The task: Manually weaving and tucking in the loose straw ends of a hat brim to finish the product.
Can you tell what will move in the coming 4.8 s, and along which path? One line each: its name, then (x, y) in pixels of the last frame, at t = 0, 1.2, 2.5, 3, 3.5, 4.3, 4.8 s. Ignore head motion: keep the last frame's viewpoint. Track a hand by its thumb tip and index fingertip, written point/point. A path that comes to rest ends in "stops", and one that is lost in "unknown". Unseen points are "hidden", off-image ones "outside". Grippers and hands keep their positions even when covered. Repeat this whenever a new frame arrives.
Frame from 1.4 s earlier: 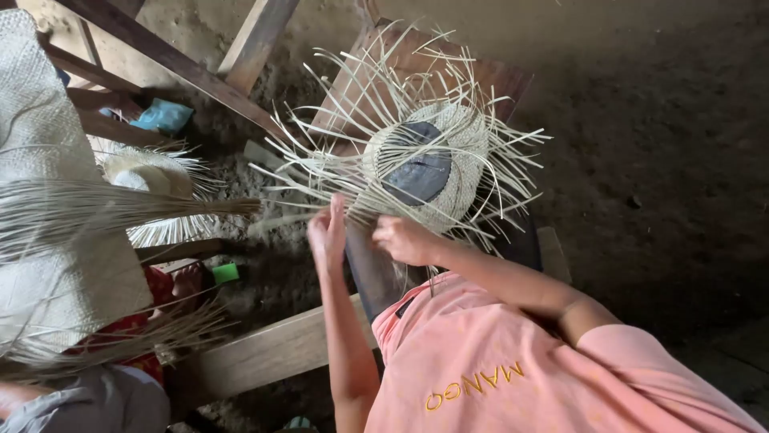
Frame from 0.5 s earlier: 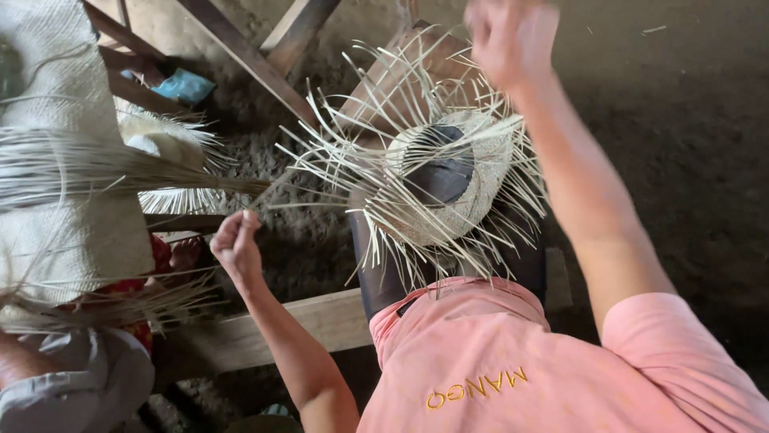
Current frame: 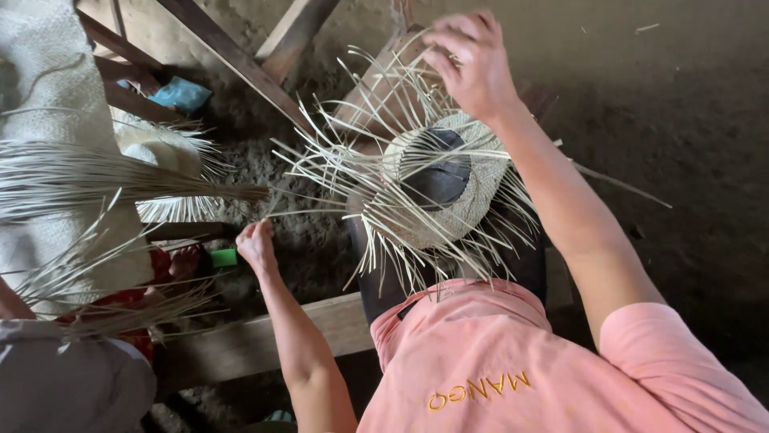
left hand: (265, 221)/(268, 226) (295, 242)/(298, 247) (387, 184)/(382, 188) (396, 201)/(397, 204) (402, 195)/(398, 197) (412, 188)/(403, 178) (397, 199)/(394, 189)

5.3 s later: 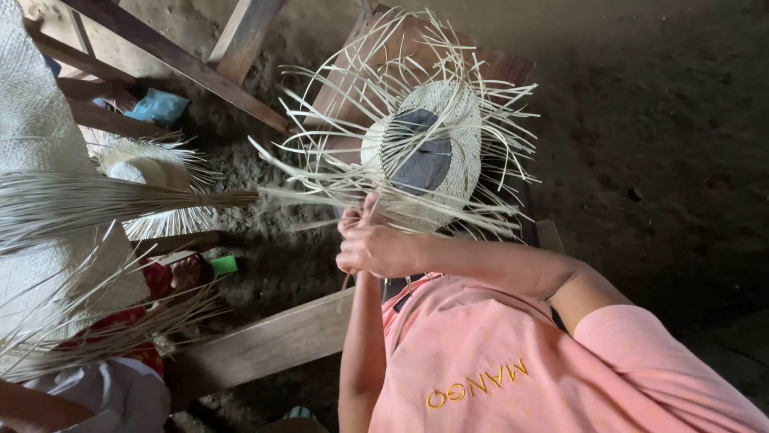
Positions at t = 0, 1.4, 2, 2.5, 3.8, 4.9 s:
partly woven straw hat with dark centre: (421, 154) (407, 149) stops
left hand: (361, 204)/(363, 211) (355, 219)/(354, 217) (354, 210)/(356, 220) (355, 218)/(353, 221) stops
right hand: (353, 240)/(356, 237) (383, 205)/(364, 184) (388, 201)/(372, 181) (389, 209)/(370, 179) (382, 203)/(357, 191) (384, 166)/(388, 160)

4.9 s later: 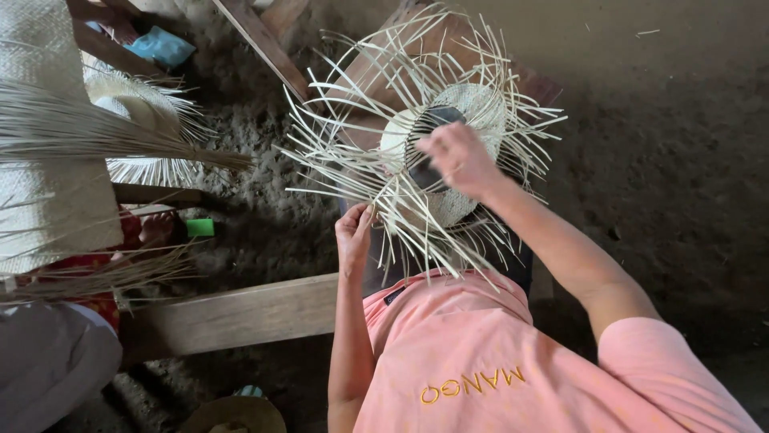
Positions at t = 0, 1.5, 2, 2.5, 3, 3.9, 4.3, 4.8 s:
left hand: (371, 207)/(376, 208) (369, 211)/(370, 215) (370, 213)/(376, 211) (370, 207)/(370, 207) (370, 210)/(374, 206) (377, 199)/(379, 204) (378, 198)/(380, 204) (376, 211)/(372, 225)
right hand: (419, 160)/(425, 154) (375, 197)/(366, 202) (371, 211)/(376, 213) (360, 198)/(362, 198) (372, 202)/(367, 200) (387, 208)/(383, 189) (383, 200)/(384, 197) (376, 189)/(376, 192)

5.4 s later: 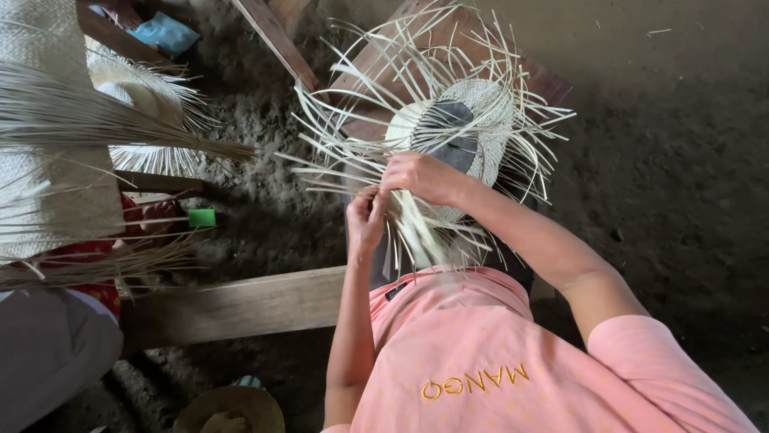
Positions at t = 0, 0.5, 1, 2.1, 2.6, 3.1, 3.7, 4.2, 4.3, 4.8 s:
left hand: (383, 190)/(389, 192) (384, 187)/(390, 198) (381, 190)/(387, 188) (392, 180)/(394, 178) (397, 181)/(399, 179) (394, 178)/(398, 182) (394, 176)/(395, 173) (393, 169)/(398, 176) (403, 168)/(404, 177) (400, 170)/(402, 179)
right hand: (386, 187)/(389, 193) (393, 183)/(395, 192) (390, 186)/(398, 185) (396, 183)/(402, 176) (392, 175)/(394, 175) (400, 183)/(406, 180) (399, 178)/(408, 174) (405, 167)/(413, 168) (412, 163)/(417, 167) (405, 165)/(409, 164)

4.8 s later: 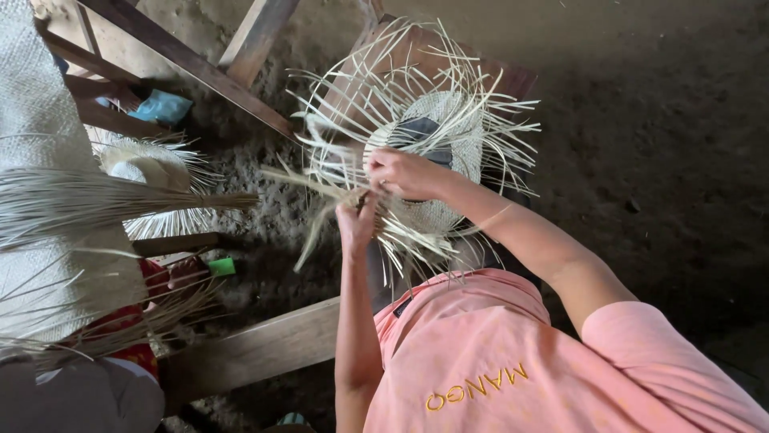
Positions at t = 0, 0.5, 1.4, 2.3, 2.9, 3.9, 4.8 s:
left hand: (374, 196)/(379, 203) (376, 189)/(375, 195) (383, 183)/(382, 183) (391, 187)/(384, 182) (379, 186)/(379, 185) (377, 188)/(378, 180) (357, 203)/(365, 206)
right hand: (380, 189)/(383, 188) (381, 190)/(386, 182) (372, 182)/(379, 179) (401, 173)/(402, 179) (354, 166)/(349, 160) (383, 184)/(373, 177) (345, 281)/(347, 273)

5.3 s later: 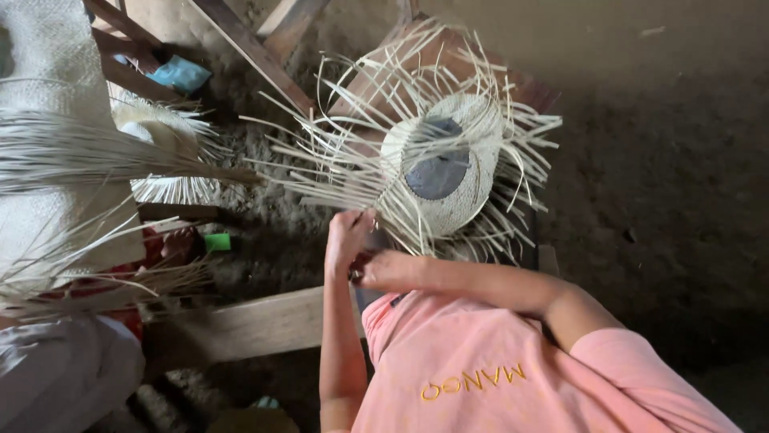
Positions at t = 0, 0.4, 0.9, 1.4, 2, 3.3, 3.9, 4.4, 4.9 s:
left hand: (371, 214)/(370, 226) (367, 217)/(370, 213) (368, 216)/(372, 217) (367, 216)/(371, 219) (368, 218)/(371, 220) (369, 216)/(366, 211) (378, 212)/(378, 214) (369, 208)/(373, 210) (375, 213)/(373, 207)
right hand: (364, 277)/(361, 277) (411, 195)/(395, 166) (372, 172)/(362, 125) (393, 161)/(400, 162) (372, 209)/(370, 208) (363, 224)/(369, 212) (368, 210)/(370, 210) (381, 216)/(372, 214) (374, 202)/(372, 203)

